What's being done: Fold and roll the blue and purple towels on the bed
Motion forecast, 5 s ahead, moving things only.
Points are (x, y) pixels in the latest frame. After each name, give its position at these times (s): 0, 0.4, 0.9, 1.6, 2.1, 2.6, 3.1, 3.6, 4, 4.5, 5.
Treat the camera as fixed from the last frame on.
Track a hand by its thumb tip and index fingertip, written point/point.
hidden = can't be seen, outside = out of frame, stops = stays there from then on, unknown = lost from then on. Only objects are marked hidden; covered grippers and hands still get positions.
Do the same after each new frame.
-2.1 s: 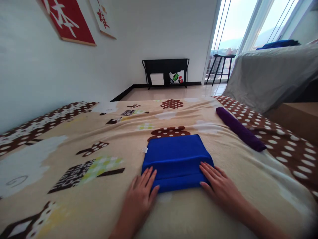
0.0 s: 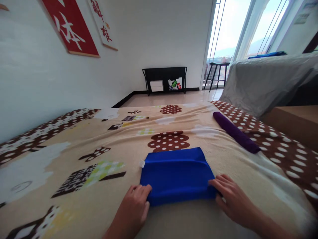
blue towel: (177, 176) (177, 177) (177, 180) (176, 177) (176, 178) (176, 176) (174, 184) (176, 185) (174, 181) (173, 179) (176, 180)
left hand: (142, 197)/(152, 191) (168, 190)/(169, 175) (151, 157)/(151, 156) (150, 151)/(150, 152) (158, 166)/(160, 153) (141, 212)/(156, 196) (152, 203)/(160, 189) (163, 204)/(170, 186) (166, 193)/(169, 177) (161, 179)/(163, 165) (140, 191)/(150, 178)
right hand: (217, 189)/(207, 184) (188, 191)/(184, 173) (199, 152)/(201, 153) (199, 148)/(200, 149) (192, 163)/(189, 149) (216, 197)/(203, 187) (208, 195)/(197, 185) (192, 202)/(185, 186) (185, 196)/(180, 178) (186, 178)/(181, 166) (210, 183)/(200, 172)

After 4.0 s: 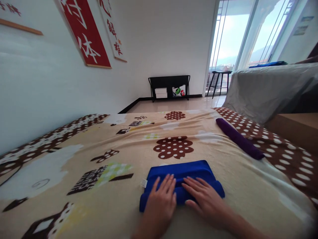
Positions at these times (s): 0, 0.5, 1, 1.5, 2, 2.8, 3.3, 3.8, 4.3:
blue towel: (180, 184) (178, 182) (181, 182) (182, 185) (181, 181) (178, 171) (179, 169) (195, 156) (205, 180)
left hand: (172, 195)/(174, 180) (167, 182)/(169, 168) (148, 192)/(157, 179) (152, 194)/(161, 185) (160, 191)/(161, 175) (170, 182)/(175, 165) (159, 176)/(161, 166) (183, 190)/(184, 177) (199, 205)/(204, 193)
right hand: (190, 199)/(185, 181) (191, 181)/(186, 170) (215, 187)/(205, 175) (214, 187)/(203, 180) (206, 188)/(202, 169) (194, 178)/(184, 164) (201, 171)/(193, 161) (208, 130)/(192, 126) (216, 160)/(197, 161)

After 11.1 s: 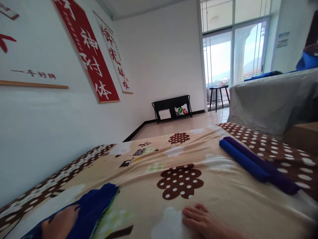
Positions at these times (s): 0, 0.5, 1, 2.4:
blue towel: hidden hidden (40, 183) outside
stack of blue and green towels: (71, 234) (81, 218) stops
right hand: (195, 237)/(182, 222) (192, 231)/(182, 222) (187, 229)/(181, 217) (209, 235)/outside

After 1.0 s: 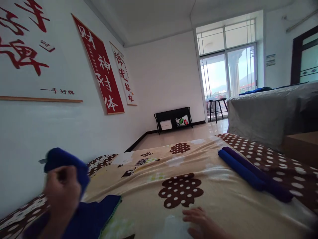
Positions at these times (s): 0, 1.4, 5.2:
blue towel: (72, 179) outside hidden
left hand: (75, 167)/(73, 168) (178, 212)/(178, 220) unknown
right hand: (186, 234)/(181, 224) (203, 228)/outside unknown

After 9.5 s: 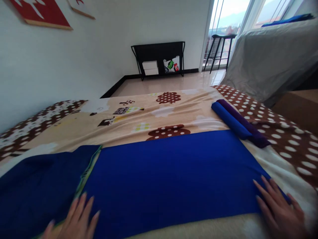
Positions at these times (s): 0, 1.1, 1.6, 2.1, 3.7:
blue towel: (176, 178) (171, 177) (192, 96) (175, 75) (183, 185)
left hand: (102, 207)/(106, 183) (156, 111)/(153, 114) outside outside unknown
right hand: (257, 202)/(250, 182) (245, 221)/(223, 203) unknown

